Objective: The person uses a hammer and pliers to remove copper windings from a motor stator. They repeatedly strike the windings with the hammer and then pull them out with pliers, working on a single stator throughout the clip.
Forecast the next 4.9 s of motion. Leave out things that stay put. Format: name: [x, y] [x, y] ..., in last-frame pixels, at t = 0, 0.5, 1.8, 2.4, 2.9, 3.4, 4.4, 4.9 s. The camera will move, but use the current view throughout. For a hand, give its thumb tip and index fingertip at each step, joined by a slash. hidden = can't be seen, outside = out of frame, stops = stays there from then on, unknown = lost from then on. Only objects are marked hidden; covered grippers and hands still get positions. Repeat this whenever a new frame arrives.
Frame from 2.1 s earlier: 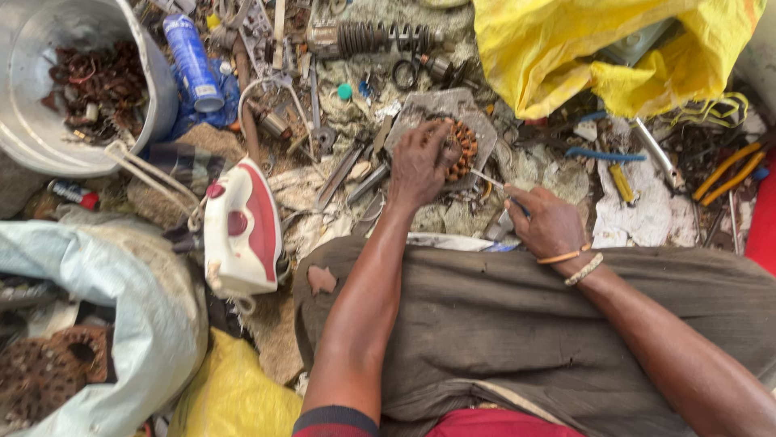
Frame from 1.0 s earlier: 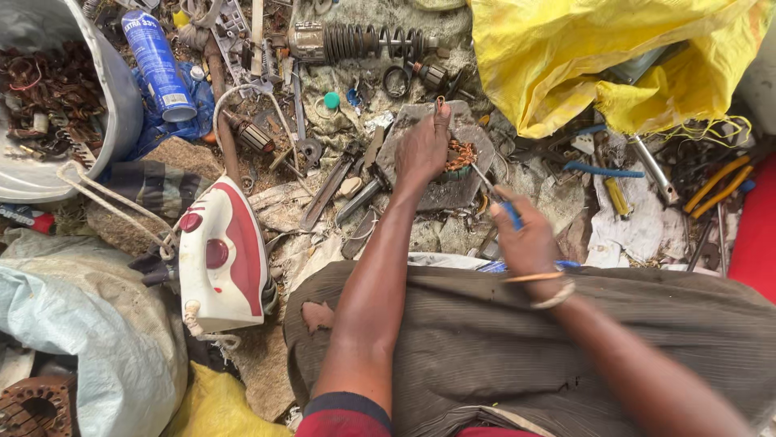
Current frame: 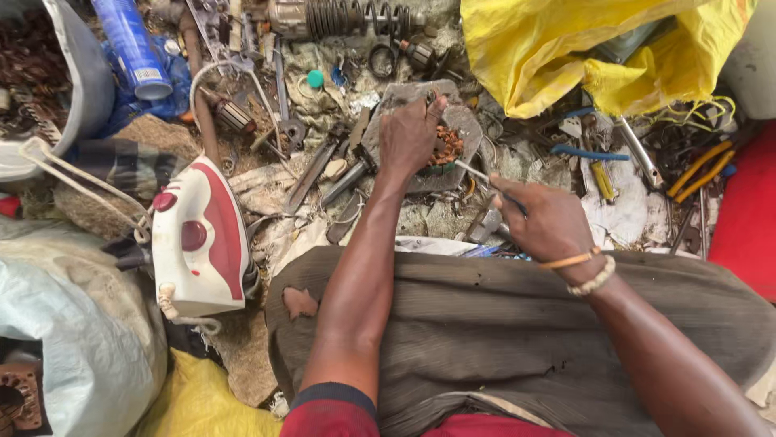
round motor stator with copper windings: [436, 143] [438, 137] [442, 128] [442, 137] [438, 142] [437, 146] [441, 143] [437, 136]
blue-handled screwdriver: [500, 191] [481, 196] [491, 162] [491, 173] [491, 182] [503, 178] [495, 135] [487, 183]
left hand: [447, 97]/[431, 97] [442, 91]/[430, 113] [428, 84]/[431, 117] [438, 103]/[427, 91] [452, 106]/[431, 129] [447, 105]/[433, 126] [446, 98]/[432, 120] [437, 94]/[445, 115]
right hand: [497, 206]/[495, 183] [468, 193]/[476, 166] [488, 171]/[480, 154] [488, 149]/[473, 149] [485, 196]/[485, 176] [496, 188]/[492, 173] [485, 162]/[471, 148] [482, 195]/[479, 174]

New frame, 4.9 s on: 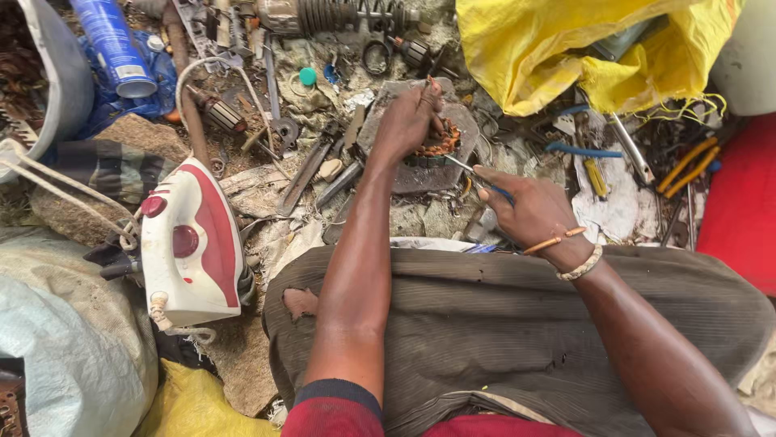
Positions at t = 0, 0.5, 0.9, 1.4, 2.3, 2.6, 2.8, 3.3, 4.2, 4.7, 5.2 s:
blue-handled screwdriver: [487, 183] [461, 187] [480, 184] [505, 181] [493, 177] [498, 161] [502, 149] [501, 172] [467, 190] [484, 147] [495, 181]
right hand: [483, 196]/[479, 174] [458, 187]/[475, 162] [483, 160]/[481, 155] [500, 191]/[500, 173] [488, 186]/[484, 170] [477, 134]/[487, 137] [495, 160]/[502, 162] [494, 188]/[495, 170] [460, 203]/[466, 176] [487, 163]/[473, 151] [491, 192]/[494, 178]

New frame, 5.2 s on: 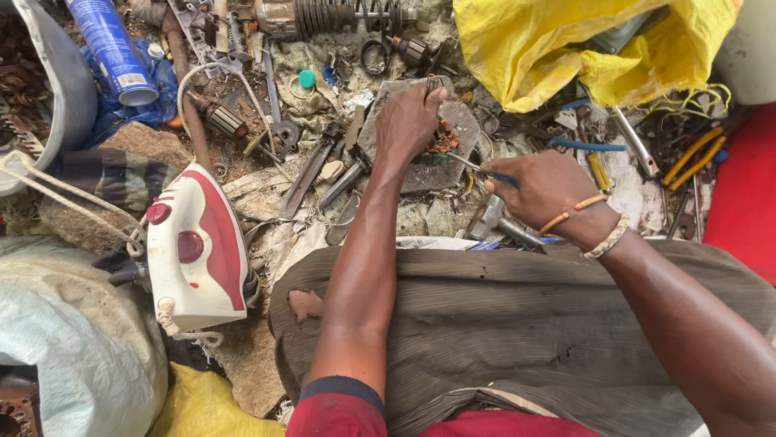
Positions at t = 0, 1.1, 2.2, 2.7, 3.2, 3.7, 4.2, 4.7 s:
blue-handled screwdriver: [490, 174] hidden [485, 179] [469, 171] [480, 171] [516, 159] [498, 178] [496, 159]
left hand: [441, 91]/[426, 113] [436, 100]/[433, 98] [438, 96]/[427, 110] [439, 92]/[432, 111] [443, 100]/[432, 110] [439, 110]/[446, 108] [434, 103]/[434, 111] [450, 98]/[440, 115]
right hand: [485, 184]/[488, 171] [476, 134]/[462, 130] [480, 191]/[480, 175] [470, 184]/[468, 166] [490, 188]/[479, 172] [506, 172]/[505, 160] [495, 186]/[498, 175] [485, 171]/[483, 161]

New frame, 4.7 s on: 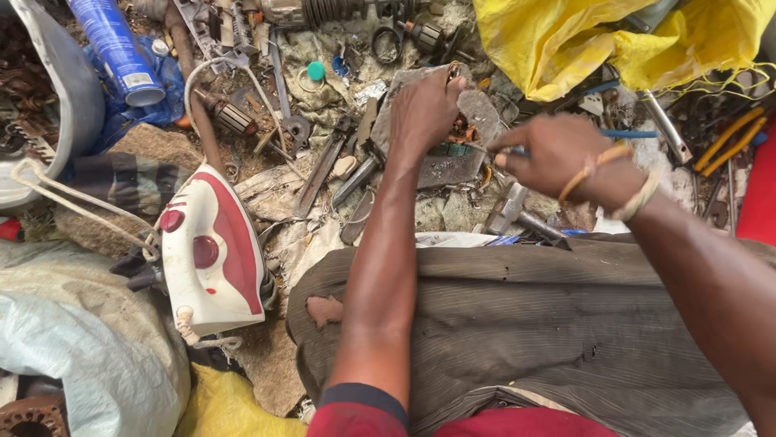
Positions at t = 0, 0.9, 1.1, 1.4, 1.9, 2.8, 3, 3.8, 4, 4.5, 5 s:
round motor stator with copper windings: [449, 132] [442, 146] [446, 135] [448, 127] [447, 131] [451, 134] [450, 123] [450, 127] [447, 118] [449, 119] [454, 115]
blue-handled screwdriver: [507, 151] [506, 137] [527, 171] [510, 177] [488, 189] [515, 180] [505, 165] [507, 182] [501, 163] [493, 155] [490, 148]
left hand: [456, 85]/[446, 103] [461, 87]/[453, 69] [443, 101]/[443, 94] [441, 85]/[436, 95] [440, 92]/[437, 86] [456, 90]/[447, 106] [455, 82]/[442, 96] [437, 75]/[434, 51] [443, 77]/[434, 88] [444, 72]/[437, 90] [445, 68]/[436, 90]
right hand: [495, 164]/[493, 152] [497, 156]/[487, 146] [515, 192]/[511, 167] [507, 190]/[508, 178] [471, 195]/[479, 173] [510, 189]/[509, 177] [495, 173]/[499, 161] [512, 194]/[509, 169] [498, 176]/[497, 157] [495, 171]/[496, 154] [491, 155]/[493, 144]

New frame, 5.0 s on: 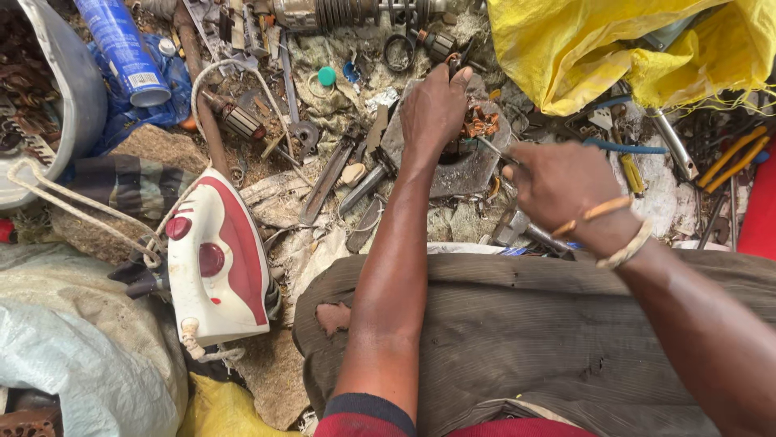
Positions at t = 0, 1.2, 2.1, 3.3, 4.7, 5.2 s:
round motor stator with copper windings: [469, 124] [449, 138] [452, 120] [435, 136] stops
blue-handled screwdriver: [507, 158] [537, 181] hidden [561, 217] stops
yellow-handled pliers: [737, 157] [737, 157] [737, 157] hidden [519, 182] [537, 160]
left hand: [462, 76]/[452, 97] [461, 116]/[443, 95] [453, 175]/[447, 154] [437, 97]/[427, 115] [447, 102]/[437, 113] [441, 98]/[434, 116]
right hand: [508, 165]/[510, 154] [547, 194]/[526, 172] [545, 208]/[542, 168] unknown

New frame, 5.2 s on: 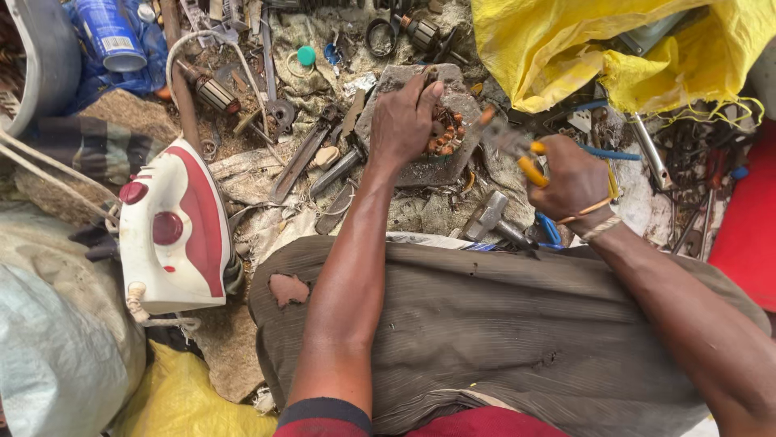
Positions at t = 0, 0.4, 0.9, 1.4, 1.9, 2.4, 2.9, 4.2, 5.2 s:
yellow-handled pliers: [529, 155] [500, 185] [504, 199] [515, 199] [492, 197] [463, 204] [528, 174] [492, 196] [504, 193]
left hand: [439, 85]/[431, 103] [452, 128]/[440, 108] [432, 140]/[414, 118] [447, 86]/[426, 101] [443, 81]/[428, 100] [433, 88]/[423, 104] [419, 87]/[422, 86] [464, 127]/[458, 116] [445, 106]/[445, 107]
right hand: [522, 173]/[542, 158] [489, 208]/[487, 182] [501, 215]/[498, 189] [497, 192]/[483, 197] [490, 188]/[466, 196] [481, 184]/[453, 185] [506, 188]/[503, 191] [486, 208]/[483, 200] [494, 201]/[488, 183]

